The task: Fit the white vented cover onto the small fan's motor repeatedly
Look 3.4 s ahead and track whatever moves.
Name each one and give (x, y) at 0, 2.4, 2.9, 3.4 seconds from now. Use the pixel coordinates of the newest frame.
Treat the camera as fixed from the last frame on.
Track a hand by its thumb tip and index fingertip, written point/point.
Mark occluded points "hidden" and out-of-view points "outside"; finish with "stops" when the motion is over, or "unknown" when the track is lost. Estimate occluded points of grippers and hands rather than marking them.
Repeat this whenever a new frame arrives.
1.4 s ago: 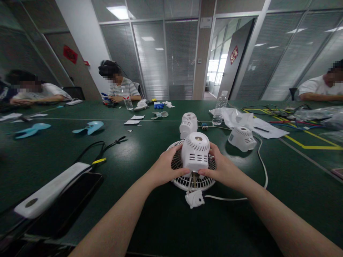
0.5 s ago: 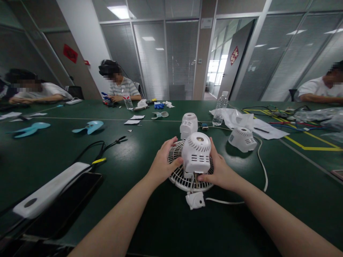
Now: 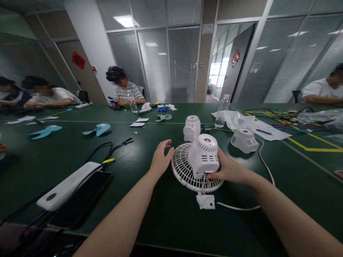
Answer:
fan motor with white round grille: (199, 172) hidden (282, 180) (282, 180)
white vented motor cover: (204, 154) hidden hidden (300, 125)
left hand: (172, 148)/(171, 140) (175, 155)/(178, 149) stops

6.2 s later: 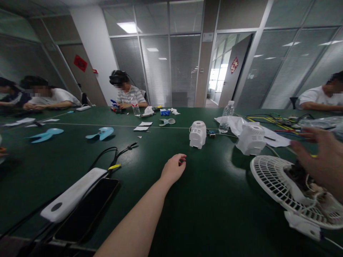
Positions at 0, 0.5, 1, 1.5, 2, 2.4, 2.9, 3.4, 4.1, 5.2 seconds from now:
fan motor with white round grille: (300, 191) (263, 185) (237, 181) (204, 170) (204, 170) (205, 170) (206, 170) (206, 171) (209, 178) (212, 179)
white vented motor cover: (198, 133) (198, 133) (198, 133) (198, 133) (198, 133) (200, 132) (206, 132) (225, 124) (217, 156) (215, 157)
left hand: (185, 162)/(186, 156) (184, 163)/(186, 157) (186, 162)/(187, 156) (188, 159)/(188, 151) (190, 160)/(187, 151) (192, 161)/(188, 152) (192, 161)/(188, 152) (193, 161)/(188, 153) (195, 161)/(189, 153) (207, 180)/(200, 151)

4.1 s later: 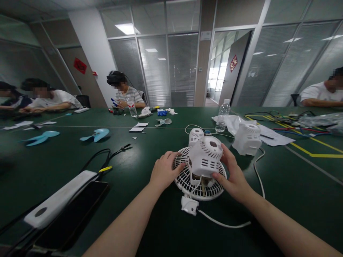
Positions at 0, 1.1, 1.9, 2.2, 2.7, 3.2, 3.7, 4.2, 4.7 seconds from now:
left hand: (185, 162)/(180, 153) (197, 182)/(190, 151) (197, 182)/(190, 150) (197, 181)/(190, 150) (198, 182)/(190, 150) (197, 182)/(190, 151) stops
right hand: (213, 171)/(221, 144) (210, 173)/(217, 146) (211, 172)/(218, 146) (210, 171)/(217, 145) (210, 171)/(218, 145) (211, 170)/(217, 144) (210, 171)/(216, 145) (211, 172)/(219, 146) (210, 175)/(214, 149)

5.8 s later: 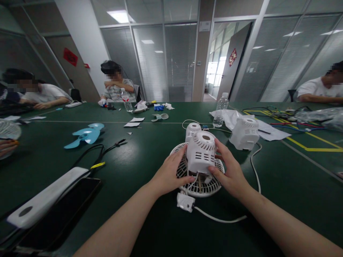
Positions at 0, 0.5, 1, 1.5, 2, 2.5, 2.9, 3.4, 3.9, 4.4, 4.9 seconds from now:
right hand: (208, 165)/(215, 139) (209, 165)/(216, 139) (207, 169)/(214, 142) (204, 171)/(212, 140) (204, 171)/(213, 139) (205, 172)/(211, 142) (206, 173)/(212, 144) (207, 167)/(218, 138) (208, 167)/(216, 137) (208, 172)/(215, 140) (205, 176)/(209, 143)

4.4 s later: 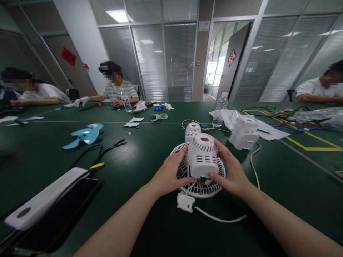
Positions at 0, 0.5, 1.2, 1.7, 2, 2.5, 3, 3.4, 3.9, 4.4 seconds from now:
right hand: (208, 172)/(215, 140) (205, 176)/(209, 143) (205, 177)/(209, 142) (207, 175)/(211, 142) (206, 177)/(210, 142) (204, 183)/(214, 141) (204, 179)/(212, 139) (206, 176)/(213, 141) (207, 177)/(211, 140) (205, 179)/(218, 138)

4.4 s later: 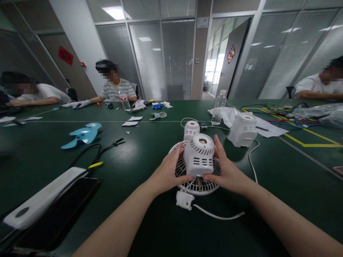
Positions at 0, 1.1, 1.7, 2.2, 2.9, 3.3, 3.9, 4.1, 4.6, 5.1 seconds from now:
left hand: (191, 178)/(181, 142) (191, 176)/(184, 143) (183, 162)/(185, 155) (182, 160)/(184, 155) (184, 161)/(185, 156) stops
right hand: (202, 177)/(215, 135) (204, 174)/(211, 136) (204, 174)/(212, 136) (204, 174)/(212, 136) (206, 172)/(212, 135) stops

